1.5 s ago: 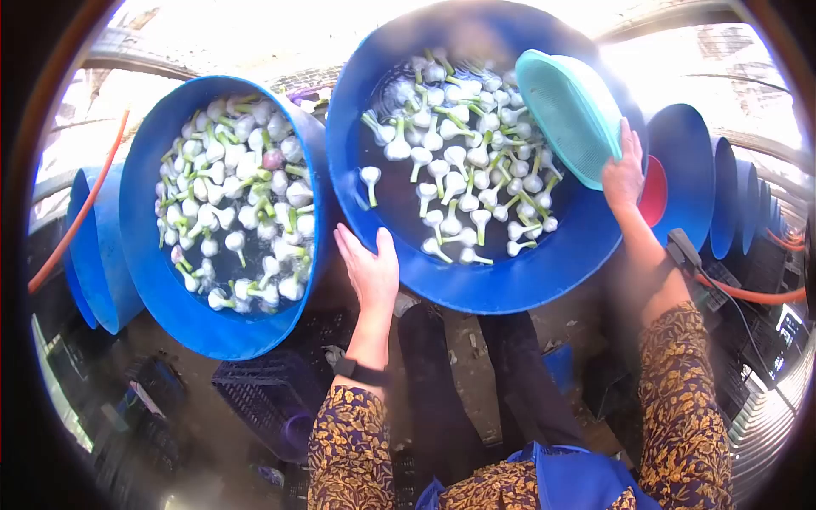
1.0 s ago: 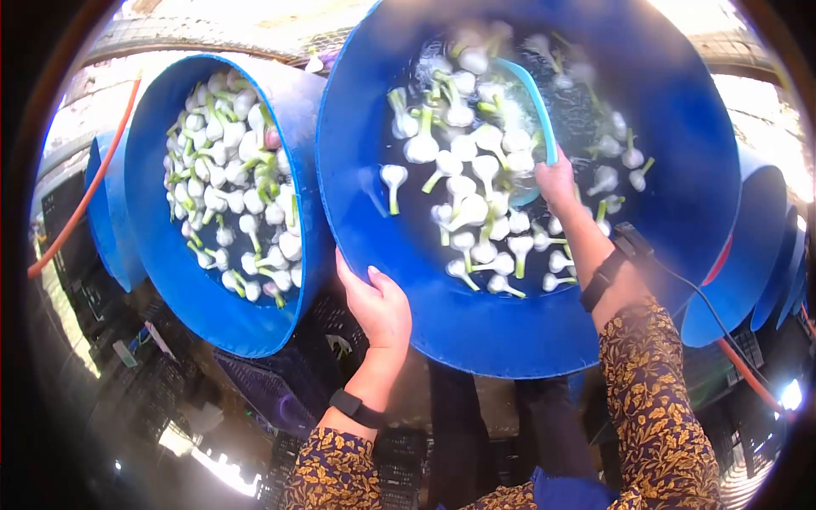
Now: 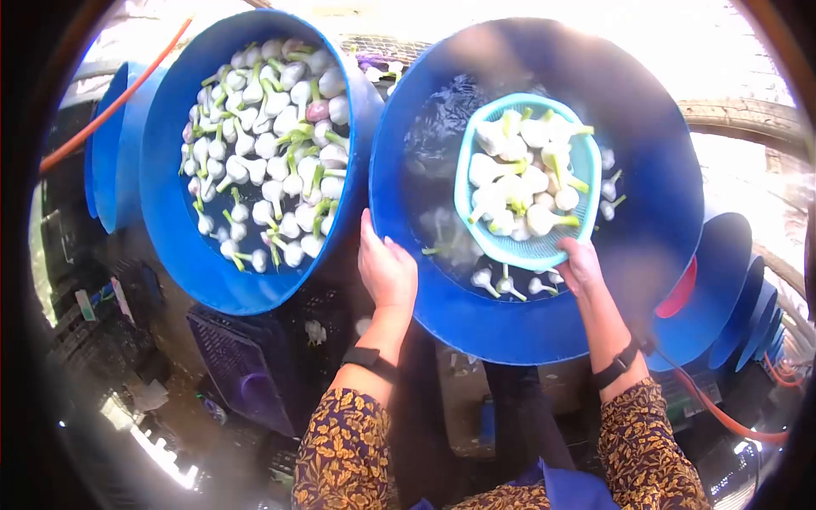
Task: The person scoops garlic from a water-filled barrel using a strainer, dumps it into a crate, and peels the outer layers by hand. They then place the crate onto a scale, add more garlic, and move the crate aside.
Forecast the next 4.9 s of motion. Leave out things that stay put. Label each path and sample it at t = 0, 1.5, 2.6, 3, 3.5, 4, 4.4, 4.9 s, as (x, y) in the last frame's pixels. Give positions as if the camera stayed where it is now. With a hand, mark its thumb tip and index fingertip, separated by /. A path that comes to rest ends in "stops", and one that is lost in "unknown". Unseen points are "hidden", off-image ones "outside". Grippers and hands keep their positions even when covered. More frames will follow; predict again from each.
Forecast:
turquoise plastic strainer: (528, 181) (199, 366) (562, 172) (587, 237) (490, 233) (486, 174) (516, 154) (572, 200)
scoopful of garlic bulbs: (523, 175) (227, 341) (260, 359) stops
scoopful of garlic bulbs: hidden hidden hidden (463, 262) (462, 234) (465, 170) (491, 149) (511, 223)
left hand: (387, 238)/(362, 208) (290, 391)/(271, 379) (347, 362)/(317, 337) (400, 260)/(371, 243) (398, 268)/(374, 245) (399, 272)/(374, 247) (403, 269)/(371, 244) (406, 300)/(364, 279)
right hand: (559, 241)/(554, 222) (189, 366)/(175, 368) (642, 230)/(643, 220) (633, 261)/(626, 222) (519, 250)/(513, 235) (519, 217)/(514, 205) (546, 212)/(545, 188) (616, 295)/(616, 249)

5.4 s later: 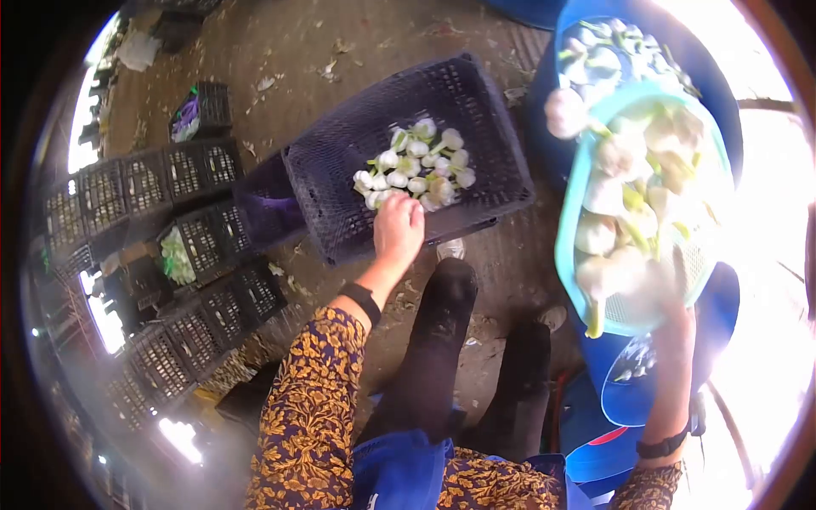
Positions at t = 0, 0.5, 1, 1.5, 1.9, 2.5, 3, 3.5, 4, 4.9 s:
turquoise plastic strainer: (644, 210) (516, 106) (419, 94) (622, 114) stops
scoopful of garlic bulbs: (634, 198) (443, 94) (355, 138) (401, 149) hidden hidden hidden hidden hidden hidden
white garlic bulb with green stem: hidden hidden (367, 197) (414, 194) (428, 191) (418, 189) hidden hidden hidden hidden
white garlic bulb with green stem: hidden hidden hidden hidden hidden hidden (466, 111) (445, 111) stops
left hand: (418, 207)/(415, 204) (395, 163)/(383, 151) (372, 194)/(370, 190) (424, 206)/(412, 185) (429, 203)/(428, 178) (413, 193)/(420, 181) (373, 196)/(371, 175) (386, 171)/(386, 151) (363, 192)/(365, 185) (414, 204)/(413, 196)
right hand: (666, 297)/(668, 262) (559, 150)/(556, 128) (453, 90)/(415, 54) (494, 156)/(492, 167) (435, 168)/(430, 179) (430, 167)/(427, 183) (445, 92)/(455, 80) (456, 170)/(453, 163) (456, 191)/(461, 189) (445, 204)/(448, 186)

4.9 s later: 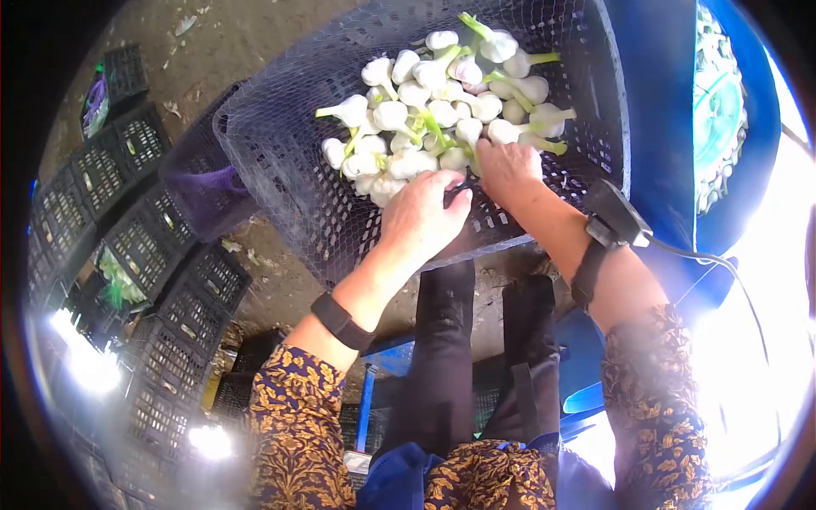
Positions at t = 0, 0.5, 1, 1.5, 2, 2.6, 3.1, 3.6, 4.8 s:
white garlic bulb with green stem: (488, 163) (533, 222) (604, 253) (629, 285) (585, 234) (546, 242) (555, 227) (661, 301) (646, 301)
left hand: (462, 197)/(455, 179) (535, 169)/(551, 203) (611, 215)/(615, 225) (641, 225)/(646, 256) (590, 182)/(592, 193) (554, 177)/(563, 169) (590, 227)/(570, 207) (666, 300)/(665, 286) (659, 280)/(655, 281)
right hand: (484, 177)/(488, 151) (528, 249)/(540, 204) (626, 290)/(636, 287) (647, 266)/(644, 252) (642, 310)/(635, 319) (570, 193)/(558, 199) (592, 213)/(584, 217) (684, 300)/(675, 303) (664, 317)/(661, 318)

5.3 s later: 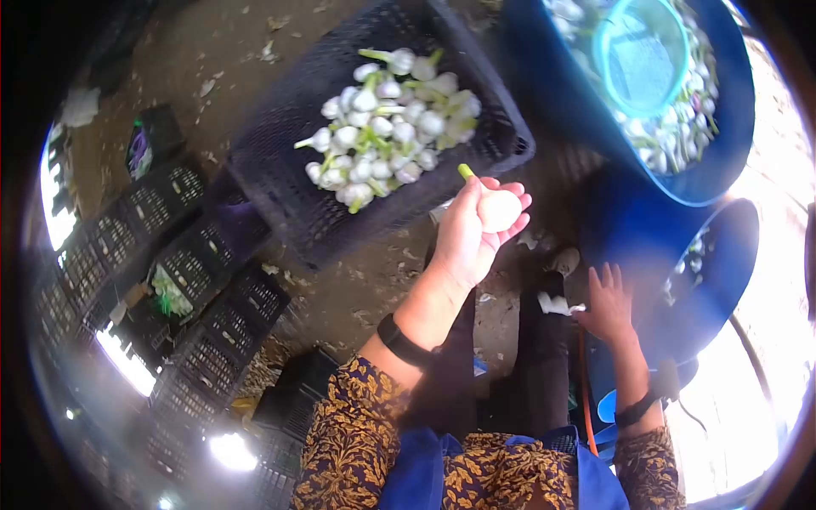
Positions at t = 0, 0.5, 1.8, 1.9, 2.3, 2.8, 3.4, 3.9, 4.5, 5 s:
white garlic bulb with green stem: (497, 209) (383, 167) hidden hidden hidden hidden hidden hidden hidden hidden
white garlic bulb with green stem: hidden (421, 121) (396, 112) (390, 116) (386, 136) (405, 124) hidden hidden hidden hidden
white garlic bulb with curved stem: hidden hidden hidden hidden hidden (358, 196) (358, 196) (331, 185) (319, 183) (306, 154)
left hand: (468, 175)/(493, 183) (394, 176)/(386, 149) (368, 146)/(365, 134) (370, 139)/(369, 130) (381, 140)/(389, 126) (340, 199)/(347, 177) (293, 233)/(274, 224) (298, 228)/(265, 214) (296, 218)/(300, 204) (297, 228)/(273, 226)
right hand: (588, 291)/(587, 271) (466, 214)/(458, 203) (391, 102)/(404, 98) (391, 94)/(409, 99) (391, 107)/(398, 115) (404, 111)/(418, 102) (338, 185)/(335, 166) (316, 194)/(316, 176) (299, 196)/(299, 170) (346, 201)/(329, 178)

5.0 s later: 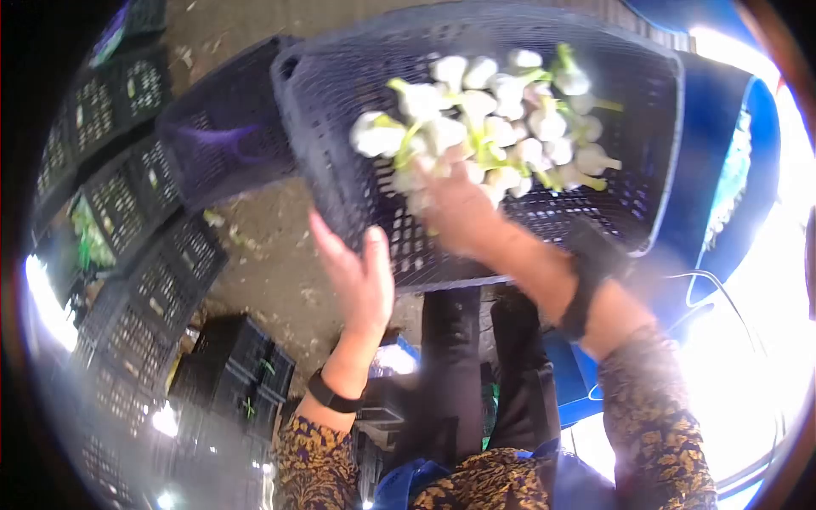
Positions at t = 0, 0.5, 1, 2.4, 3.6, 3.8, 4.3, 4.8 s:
white garlic bulb with green stem: hidden (426, 198) (512, 232) (626, 325) (536, 176) (534, 186) stops
left hand: (373, 233)/(313, 210) (372, 233)/(306, 208) (528, 264)/(507, 203) (658, 345)/(653, 342) (502, 214)/(503, 171) (485, 165)/(502, 121) (463, 169)/(462, 130) (472, 228)/(458, 211)
right hand: (430, 204)/(417, 163) (437, 218)/(453, 208) (562, 259)/(561, 247) (660, 361)/(662, 357) (583, 211)/(584, 197) (585, 127)/(575, 107) (544, 137)/(532, 101) (678, 266)/(694, 247)

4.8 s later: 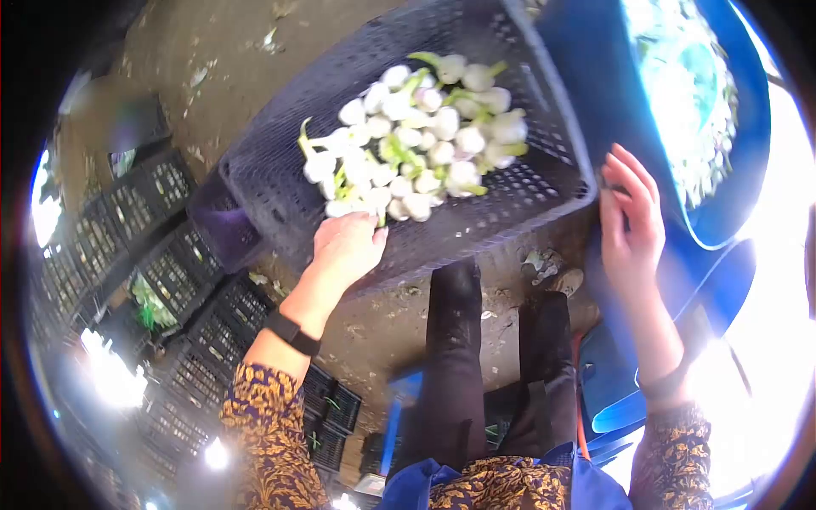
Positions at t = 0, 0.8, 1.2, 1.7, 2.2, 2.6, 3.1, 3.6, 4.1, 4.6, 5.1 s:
turquoise plastic strainer: (682, 96) (666, 80) (689, 115) (767, 273) (720, 366) (694, 320) (701, 268) (710, 282) (758, 317) (478, 195) (649, 76)
scoopful of garlic bulbs: hidden (682, 263) (682, 263) (682, 263) (682, 263) (682, 263) (685, 248) (689, 254) (736, 278) (407, 189) (405, 170)
left hand: (385, 235)/(378, 224) (646, 151)/(653, 119) (704, 159)/(701, 143) (734, 319)/(739, 313) (702, 296)/(715, 270) (697, 291)/(712, 271) unknown
right hand: (608, 196)/(610, 160) (655, 392)/(660, 384) (681, 374)/(685, 365) (763, 315)/(755, 284) (687, 384)/(702, 386) (668, 336)/(676, 335) (679, 286)/(679, 281) (685, 312)/(683, 299) (724, 357)/(728, 337) (629, 245)/(654, 188) (713, 204)/(707, 189)

